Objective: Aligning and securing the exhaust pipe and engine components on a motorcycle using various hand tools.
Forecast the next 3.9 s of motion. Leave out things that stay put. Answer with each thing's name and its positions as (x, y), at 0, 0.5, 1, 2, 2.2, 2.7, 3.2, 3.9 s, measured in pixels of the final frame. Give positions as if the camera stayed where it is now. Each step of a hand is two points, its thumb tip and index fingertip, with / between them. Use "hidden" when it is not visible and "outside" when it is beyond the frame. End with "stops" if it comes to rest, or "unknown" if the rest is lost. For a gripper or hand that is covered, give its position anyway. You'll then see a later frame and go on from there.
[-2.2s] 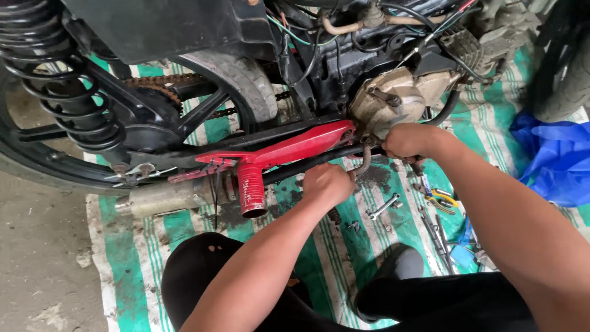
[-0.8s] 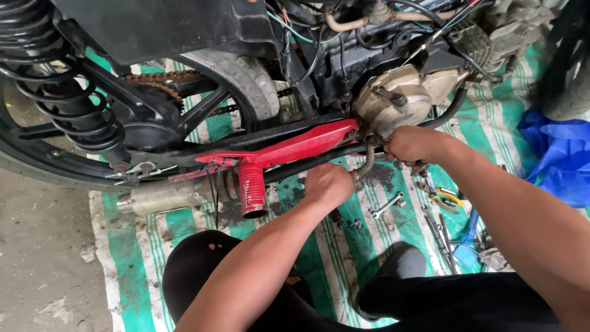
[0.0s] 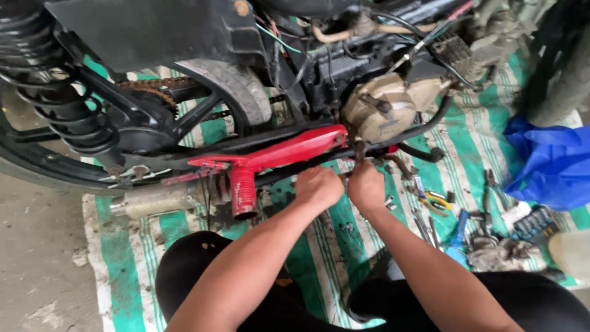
dark metal wrench: (360, 157) (357, 156) (355, 157) (384, 154) (381, 152) (377, 154) stops
left hand: (329, 181)/(327, 187) (332, 180)/(325, 183) (344, 172)/(322, 185) (348, 175)/(327, 186) stops
right hand: (358, 164)/(358, 174) (353, 161)/(362, 169) (343, 153)/(352, 172) (393, 158)/(390, 166) (394, 158)/(387, 168) (388, 159)/(383, 165) (377, 150)/(383, 159) (375, 150)/(378, 157)

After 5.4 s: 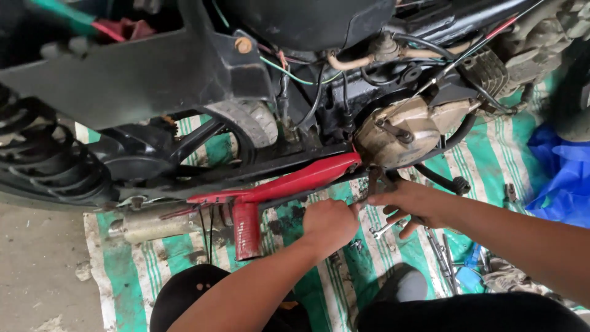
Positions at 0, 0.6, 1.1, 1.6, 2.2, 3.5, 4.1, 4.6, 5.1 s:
dark metal wrench: (391, 184) (372, 185) (373, 186) (395, 180) (392, 179) (391, 187) (388, 187) (374, 184) (375, 198)
left hand: (357, 204)/(339, 227) (341, 211)/(347, 196) (350, 218)/(337, 223) (357, 221)/(342, 226) (358, 219)/(340, 229) (358, 218)/(336, 225) (352, 215)/(340, 228) (357, 208)/(340, 223) (349, 224)/(340, 226)
right hand: (364, 196)/(381, 194) (355, 181)/(362, 198) (370, 203)/(374, 205) (403, 190)/(398, 184) (398, 185)/(395, 182) (389, 202)/(383, 199) (363, 182)/(385, 189) (358, 182)/(362, 196) (379, 209)/(383, 203)

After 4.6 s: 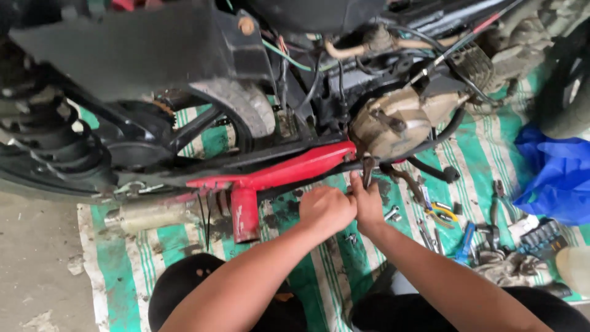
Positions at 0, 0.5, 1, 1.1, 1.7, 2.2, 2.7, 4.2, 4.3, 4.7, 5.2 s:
dark metal wrench: (368, 174) (369, 187) (385, 168) (384, 168) (385, 175) (381, 176) (366, 178) hidden hidden (401, 184) (380, 171)
left hand: (351, 193)/(335, 210) (344, 207)/(335, 212) (350, 205)/(334, 217) (349, 208)/(335, 218) (350, 206)/(334, 213) (345, 202)/(336, 215) (341, 203)/(334, 210) (346, 203)/(323, 210) (344, 203)/(321, 210) (346, 202)/(326, 210) (343, 201)/(328, 216)
right hand: (352, 172)/(357, 186) (372, 198)/(376, 193) (392, 176)/(391, 179) (391, 175)/(390, 180) (365, 186)/(370, 185) (359, 180)/(378, 184) (354, 177)/(361, 188) unknown

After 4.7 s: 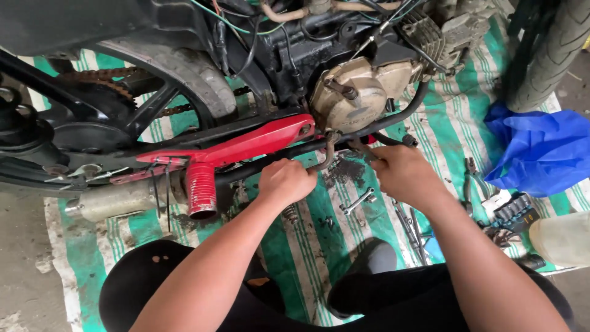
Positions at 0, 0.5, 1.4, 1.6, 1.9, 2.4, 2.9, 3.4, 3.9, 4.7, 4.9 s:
dark metal wrench: (367, 152) (349, 143) (347, 147) (342, 146) (343, 156) (336, 149) (356, 143) (354, 142) (355, 142) (349, 148) (346, 148)
left hand: (313, 172)/(297, 184) (311, 173)/(299, 189) (315, 177)/(304, 186) (315, 179)/(305, 190) (320, 181)/(309, 189) (315, 183)/(298, 184) (315, 185)/(302, 191) (321, 182)/(303, 195) (322, 183)/(304, 193) (315, 186)/(305, 188) (313, 186)/(304, 191)
right hand: (381, 164)/(372, 159) (358, 151)/(351, 147) (326, 161)/(344, 162) (318, 157)/(342, 158) (316, 161)/(339, 168) (332, 159)/(342, 167) (366, 156)/(364, 155) (364, 150)/(361, 151) (362, 150)/(366, 155) (328, 158)/(352, 162) (326, 157)/(349, 160)

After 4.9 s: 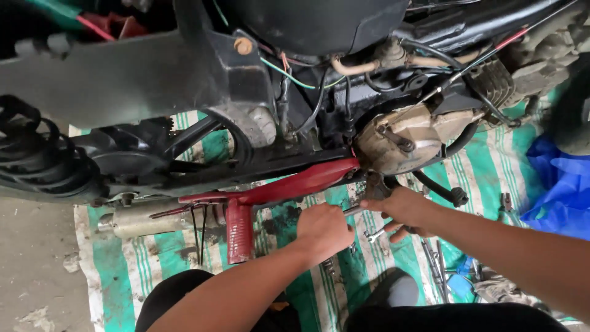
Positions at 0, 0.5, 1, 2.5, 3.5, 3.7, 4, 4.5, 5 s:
dark metal wrench: (381, 191) (379, 188) (377, 188) (374, 187) (361, 209) (391, 193) (392, 185) stops
left hand: (344, 231)/(332, 231) (342, 232)/(332, 228) (342, 234)/(327, 226) (349, 228)/(330, 224) (352, 225)/(335, 223) stops
right hand: (360, 201)/(381, 200) (358, 198)/(369, 204) (365, 194)/(377, 202) (369, 196)/(375, 200) (367, 222)/(367, 216) (402, 207)/(397, 197) (404, 196)/(398, 188) (396, 192)/(396, 190) (392, 197)/(389, 205)

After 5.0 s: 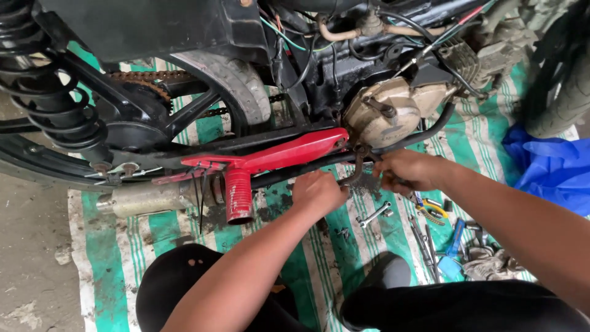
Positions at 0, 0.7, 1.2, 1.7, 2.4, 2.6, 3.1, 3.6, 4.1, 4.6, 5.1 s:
dark metal wrench: (377, 159) (375, 160) (372, 160) (362, 164) (362, 164) (358, 164) (359, 161) (334, 191) (377, 162) (376, 156) (371, 151)
left hand: (347, 194)/(326, 194) (345, 188)/(325, 200) (340, 196)/(323, 203) (340, 198)/(328, 201) (337, 198)/(321, 197) (338, 196)/(325, 202) (343, 197)/(322, 192) (337, 198)/(319, 200) (339, 198)/(319, 193) (341, 187)/(324, 193) (338, 186)/(323, 191)
right hand: (379, 168)/(377, 175) (364, 171)/(371, 180) (358, 183)/(373, 181) (349, 181)/(353, 181) (350, 167)/(356, 181) (343, 168)/(348, 185) (353, 168)/(351, 184) (338, 206)/(333, 213) (392, 170)/(387, 170) (387, 161)/(380, 162) (381, 162)/(379, 163)

